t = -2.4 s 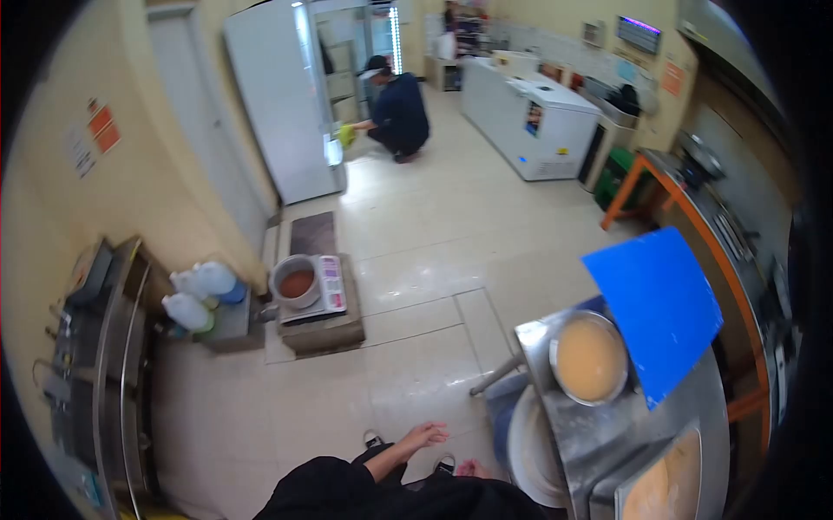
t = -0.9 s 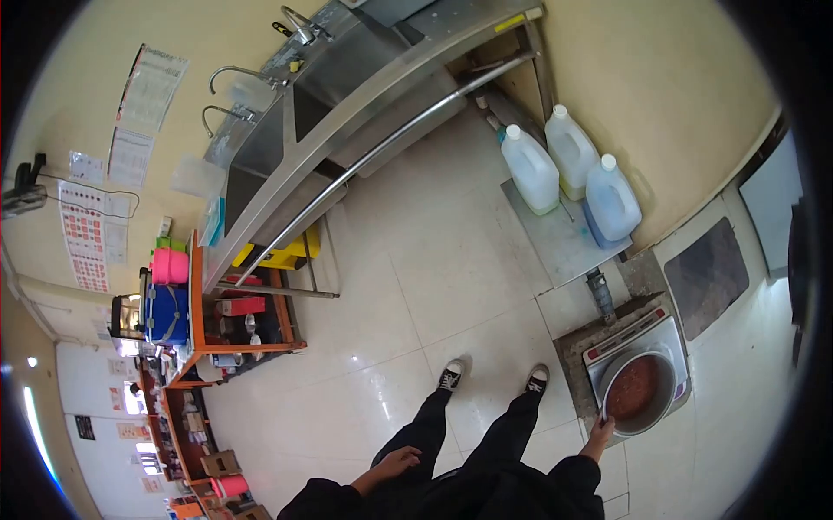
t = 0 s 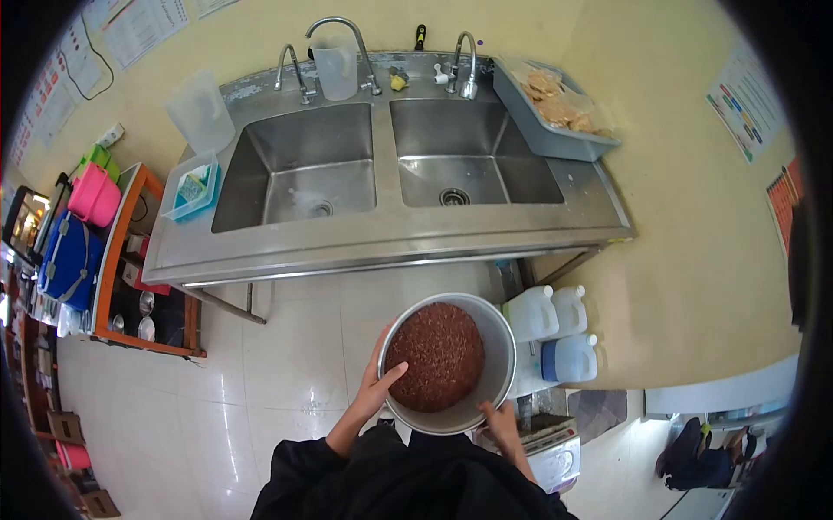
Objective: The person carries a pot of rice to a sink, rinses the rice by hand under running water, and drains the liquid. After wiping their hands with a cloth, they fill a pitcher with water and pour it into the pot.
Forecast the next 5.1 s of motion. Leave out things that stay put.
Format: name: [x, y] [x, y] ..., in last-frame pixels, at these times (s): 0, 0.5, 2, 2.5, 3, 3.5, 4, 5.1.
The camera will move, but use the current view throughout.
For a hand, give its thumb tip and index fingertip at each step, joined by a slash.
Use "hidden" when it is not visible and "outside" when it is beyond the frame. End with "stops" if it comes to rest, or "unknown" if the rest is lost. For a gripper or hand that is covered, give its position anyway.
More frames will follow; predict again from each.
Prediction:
metal pot of red rice: [446, 363] [452, 151] [430, 122] [430, 122] [452, 195] [459, 172] [459, 172] [452, 180]
left hand: [406, 367]/[394, 332] [417, 202]/[393, 170] [430, 140]/[422, 147] [411, 145]/[405, 143] [441, 187]/[416, 188] [429, 146]/[413, 144] [476, 81]/[470, 81] [439, 149]/[429, 147]
right hand: [483, 405]/[478, 405] [511, 191]/[510, 198] [423, 68]/[444, 66] [402, 88]/[413, 75] [452, 238]/[451, 242] [482, 105]/[475, 108] [465, 98]/[473, 89] [455, 164]/[460, 161]

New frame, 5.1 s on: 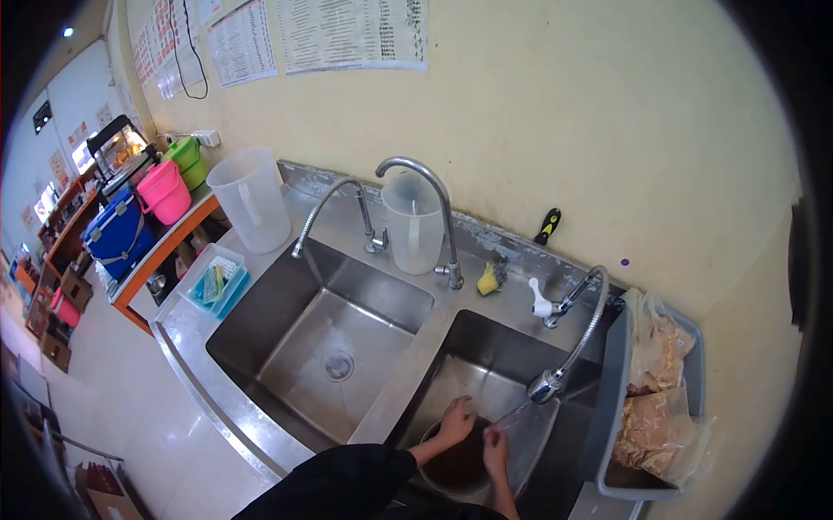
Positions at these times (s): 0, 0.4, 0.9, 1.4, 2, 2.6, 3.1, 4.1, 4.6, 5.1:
metal pot of red rice: [458, 458] [466, 450] [459, 445] [462, 443] [470, 437] stops
left hand: [474, 410]/[468, 397] [448, 423]/[448, 409] [447, 413]/[448, 409] [448, 412]/[450, 408] [455, 408]/[457, 402] stops
right hand: [482, 434]/[495, 427] [445, 431]/[463, 424] [459, 426]/[469, 420] [446, 454]/[449, 434] [458, 417]/[473, 410] [467, 416]/[480, 413] [446, 449]/[455, 427] [443, 432]/[454, 419] [464, 426]/[470, 421] [464, 444]/[477, 432]

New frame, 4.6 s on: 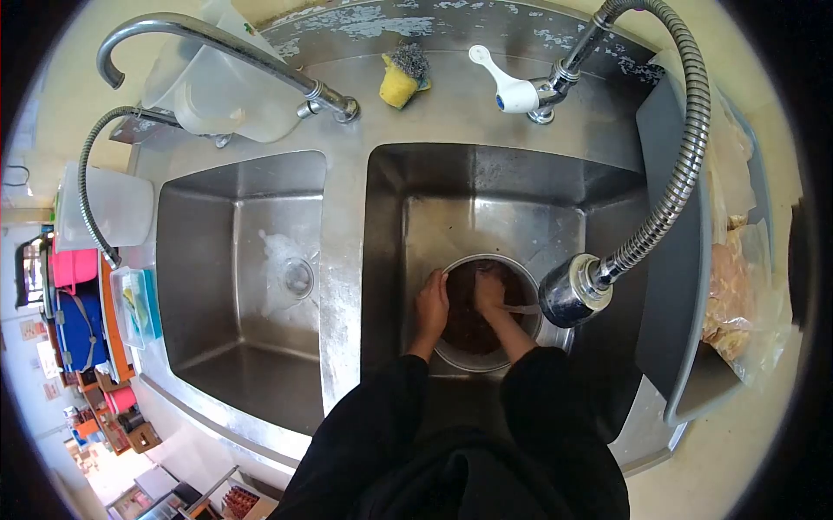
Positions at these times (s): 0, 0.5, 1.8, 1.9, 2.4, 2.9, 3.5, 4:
left hand: [443, 276]/[441, 271] [443, 276]/[440, 270] [440, 277]/[434, 274] [440, 277]/[436, 273] [440, 277]/[436, 274] [441, 276]/[437, 275] [441, 278]/[428, 263] [502, 287]/[495, 286]
right hand: [472, 285]/[477, 272] [476, 326]/[489, 299] [489, 306]/[507, 287] [480, 308]/[502, 294] [469, 265]/[485, 264] [451, 272]/[465, 260] [477, 284]/[477, 276] [514, 266]/[492, 256]

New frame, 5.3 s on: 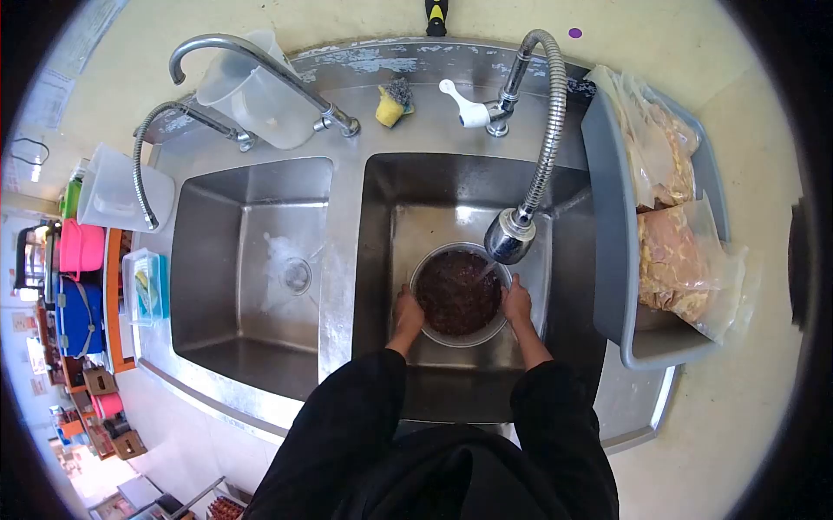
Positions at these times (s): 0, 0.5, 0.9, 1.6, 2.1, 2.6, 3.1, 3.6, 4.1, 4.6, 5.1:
metal pot of red rice: [461, 295] [457, 321] [398, 376] [283, 393] [290, 385] [295, 386] [302, 383] [325, 356] [314, 382] stops
left hand: [416, 302]/[406, 289] [398, 327]/[391, 321] [313, 373]/[305, 378] [201, 390]/[198, 406] [201, 383]/[197, 398] [204, 385]/[199, 398] [208, 391]/[205, 400] unknown
right hand: [503, 289]/[516, 274] [515, 306]/[522, 299] [503, 348]/[497, 335] [381, 355]/[371, 337] [390, 349]/[381, 330] [395, 348]/[382, 336] [400, 348]/[392, 332] [401, 350]/[395, 333] [409, 345]/[402, 329] stops

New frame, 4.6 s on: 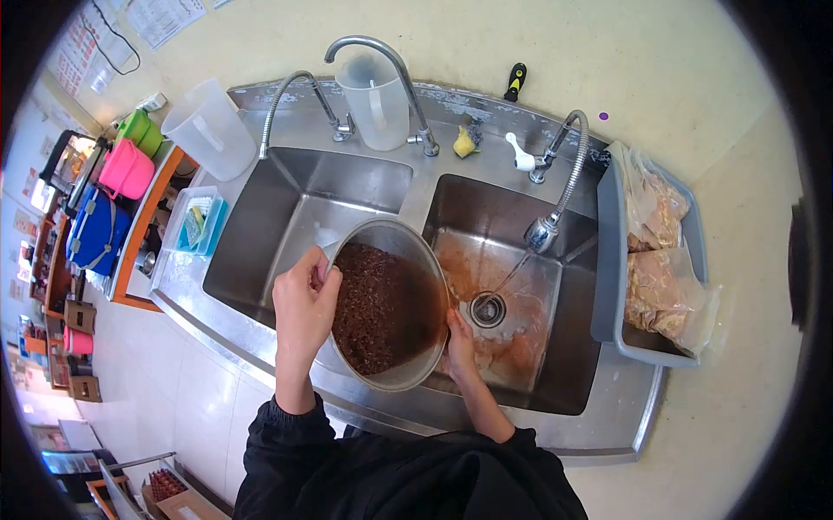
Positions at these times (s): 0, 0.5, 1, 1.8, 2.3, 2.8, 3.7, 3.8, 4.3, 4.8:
metal pot of red rice: [387, 304] [389, 305] [391, 307] [397, 308] [398, 308] [366, 310] [483, 305] stops
left hand: [332, 269]/[321, 278] [341, 271]/[329, 280] [346, 271]/[333, 280] [362, 276]/[348, 287] [364, 278]/[351, 287] [296, 281]/[285, 293] [442, 299]/[439, 295] [437, 307]/[433, 302] [448, 281]/[447, 279] [448, 282]/[446, 282]
right hand: [451, 312]/[440, 306] [450, 314]/[442, 306] [453, 314]/[444, 307] [455, 315]/[443, 309] [454, 316]/[442, 310] [444, 310]/[438, 303] [527, 307]/[527, 299] [519, 314]/[522, 304] [469, 289]/[481, 283] [480, 300]/[495, 293]

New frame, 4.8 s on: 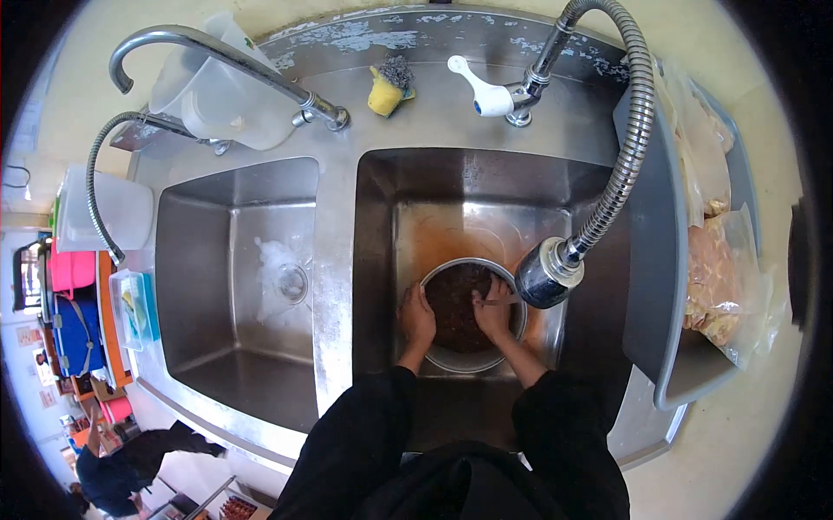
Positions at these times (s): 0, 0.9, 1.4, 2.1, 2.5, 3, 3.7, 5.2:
right hand: [470, 296]/[488, 280] [458, 292]/[487, 278] [450, 325]/[437, 299] [438, 285]/[456, 263] [439, 336]/[439, 313] [472, 308]/[491, 291] [454, 277]/[474, 260] [448, 343]/[448, 320]

